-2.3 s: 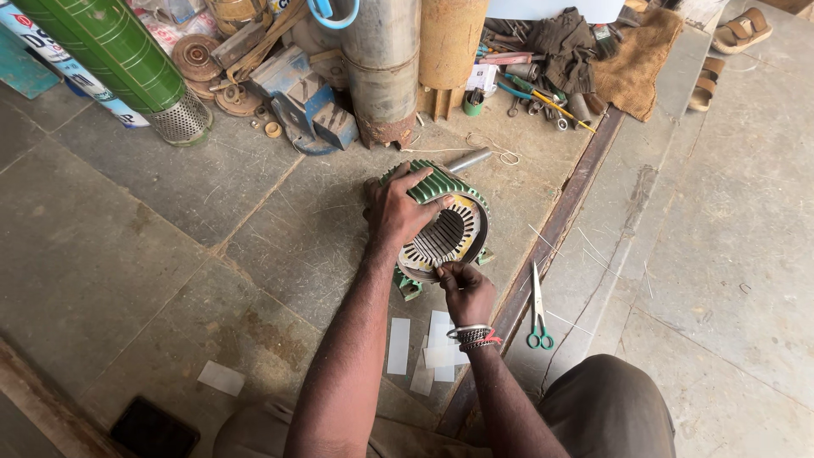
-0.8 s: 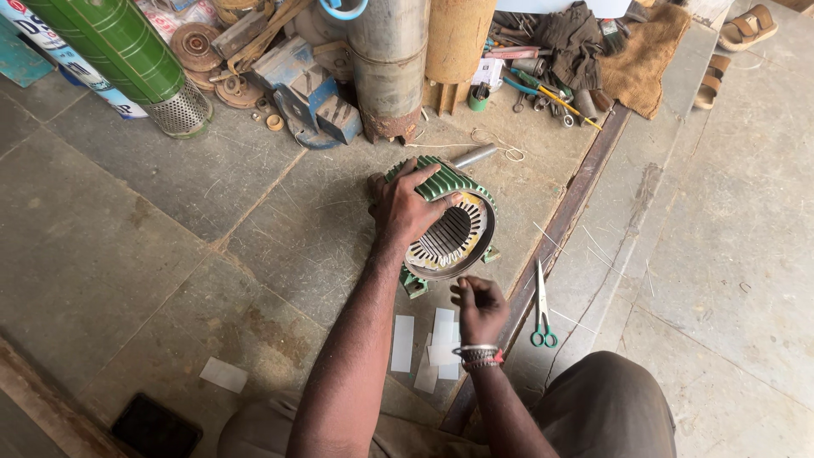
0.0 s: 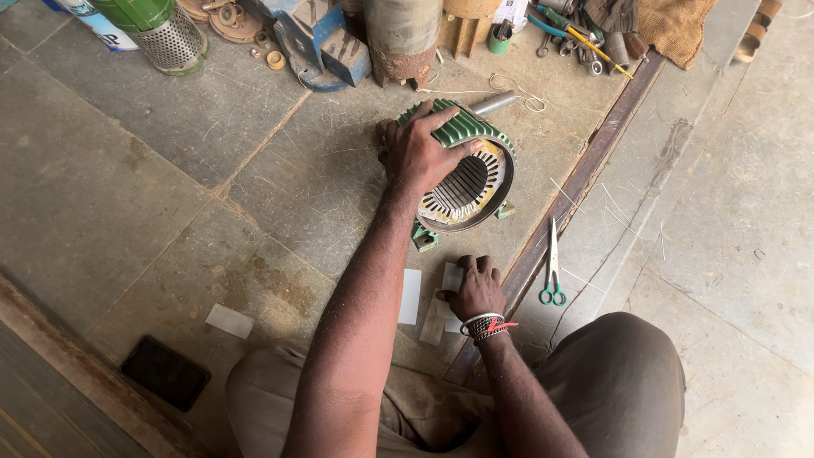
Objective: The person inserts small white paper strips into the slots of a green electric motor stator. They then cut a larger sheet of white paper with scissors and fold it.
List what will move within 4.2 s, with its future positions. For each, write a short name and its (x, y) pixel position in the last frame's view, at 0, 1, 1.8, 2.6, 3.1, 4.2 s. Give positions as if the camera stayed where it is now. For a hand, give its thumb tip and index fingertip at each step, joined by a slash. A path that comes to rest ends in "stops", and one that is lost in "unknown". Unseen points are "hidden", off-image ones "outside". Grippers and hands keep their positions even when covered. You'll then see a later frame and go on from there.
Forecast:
green electric motor stator: (455, 170) (453, 172) (460, 176) (449, 211) (442, 184) (465, 166)
left hand: (483, 150)/(454, 111) (474, 155)/(448, 113) (487, 212)/(475, 162) (379, 180)/(389, 196) (418, 117)/(411, 148) (468, 222)/(444, 176)
right hand: (439, 296)/(469, 264) (436, 293)/(449, 261) (487, 229)/(462, 202) (407, 262)/(415, 241) (462, 196)/(445, 182) (482, 285)/(481, 261)

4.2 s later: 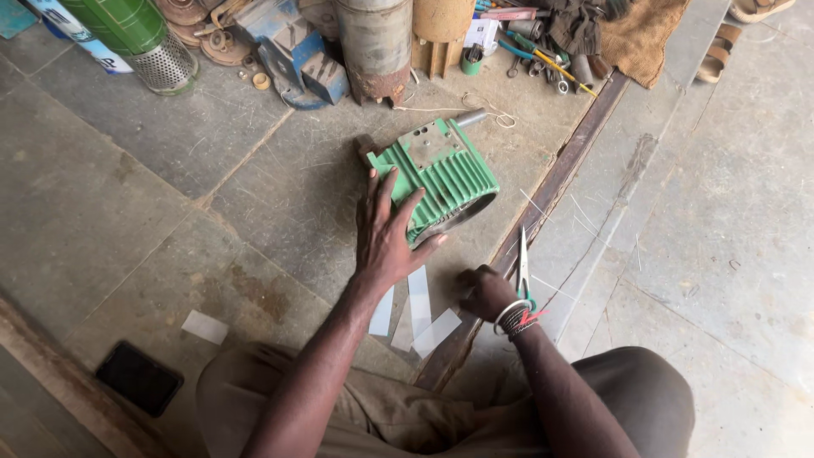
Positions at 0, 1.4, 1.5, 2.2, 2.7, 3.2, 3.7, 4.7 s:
small white paper strip: (436, 333) (440, 330) (441, 326) (460, 313) (461, 308) (453, 303) (454, 285) (445, 240)
left hand: (440, 232)/(417, 188) (445, 326)/(443, 293) (443, 327)/(442, 288) (441, 317)/(461, 281) (458, 298)/(465, 290) (444, 300)/(451, 294) (432, 254)/(440, 248) (429, 192)/(452, 127)
right hand: (461, 296)/(461, 273) (452, 328)/(454, 299) (453, 324)/(455, 300) (460, 322)/(474, 299) (461, 313)/(469, 303) (446, 318)/(457, 288) (453, 296)/(463, 278) (441, 250)/(456, 245)

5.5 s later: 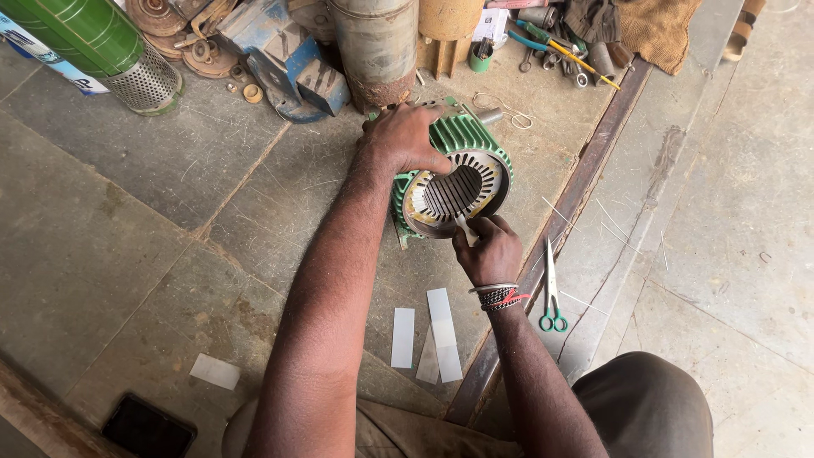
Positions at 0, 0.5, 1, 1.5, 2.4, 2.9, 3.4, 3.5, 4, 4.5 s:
right hand: (458, 230)/(470, 222) (460, 223)/(467, 220) (458, 226)/(468, 221) (468, 232)/(473, 232) (470, 224)/(477, 231) (461, 220)/(466, 222) (461, 223)/(466, 225) (461, 222)/(465, 225) (465, 253)/(466, 224) (462, 263)/(467, 222)

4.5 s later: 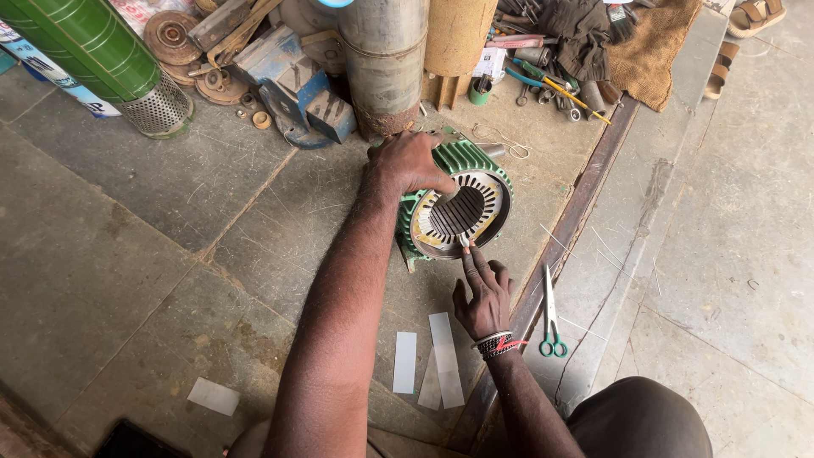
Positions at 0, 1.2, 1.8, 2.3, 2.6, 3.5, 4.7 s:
small white paper strip: (441, 338) (441, 338) (444, 322) (483, 284) (480, 262) (466, 246) (463, 245)
right hand: (461, 287)/(467, 247) (450, 315)/(468, 303) (451, 324)/(457, 318) (477, 284)/(490, 280) (473, 268)/(488, 255) (463, 244)/(469, 243) (464, 255)/(473, 255)

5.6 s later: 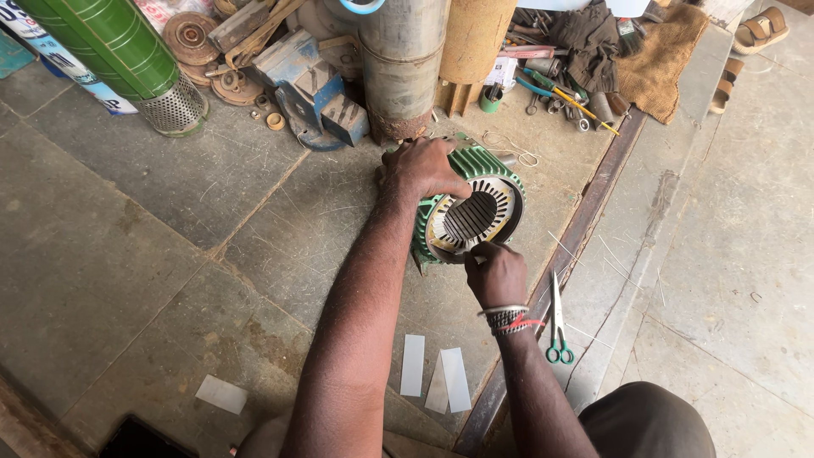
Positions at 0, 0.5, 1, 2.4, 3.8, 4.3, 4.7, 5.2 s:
small white paper strip: (455, 379) (455, 379) (455, 379) (464, 361) (500, 251) (492, 249) stops
right hand: (470, 253)/(474, 255) (467, 252)/(472, 256) (463, 291)/(472, 253) (462, 372)/(481, 351) (488, 251)/(500, 240) (485, 245)/(488, 238) (479, 245)/(488, 238) (483, 253)/(493, 250)

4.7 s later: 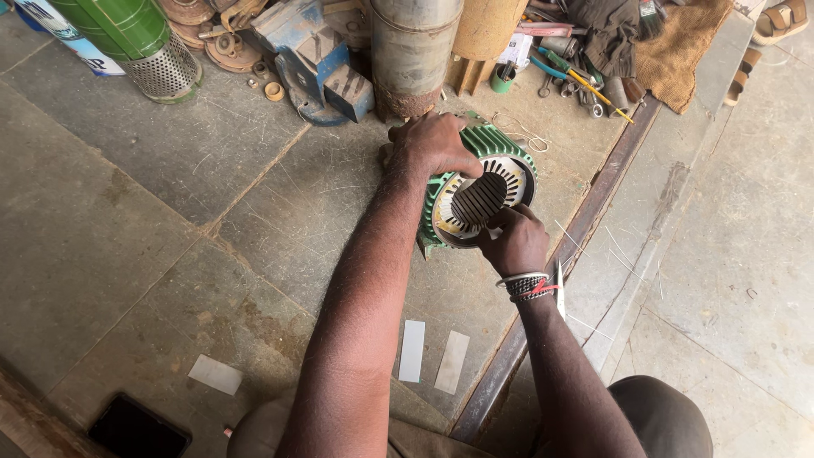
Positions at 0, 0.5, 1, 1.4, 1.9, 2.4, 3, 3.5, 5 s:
left hand: (465, 178)/(464, 127) (466, 178)/(463, 134) (470, 179)/(468, 129) (463, 179)/(465, 126) (463, 179)/(463, 124) (458, 184)/(458, 121) (460, 182)/(455, 120) (459, 182)/(456, 121) (457, 181)/(450, 119)
right hand: (483, 230)/(492, 223) (486, 238)/(496, 236) (495, 248)/(503, 241) (485, 238)/(491, 233) (490, 237)/(491, 236) (489, 266)/(490, 235) (487, 276)/(483, 231) (483, 274)/(482, 229) (480, 273)/(481, 227)

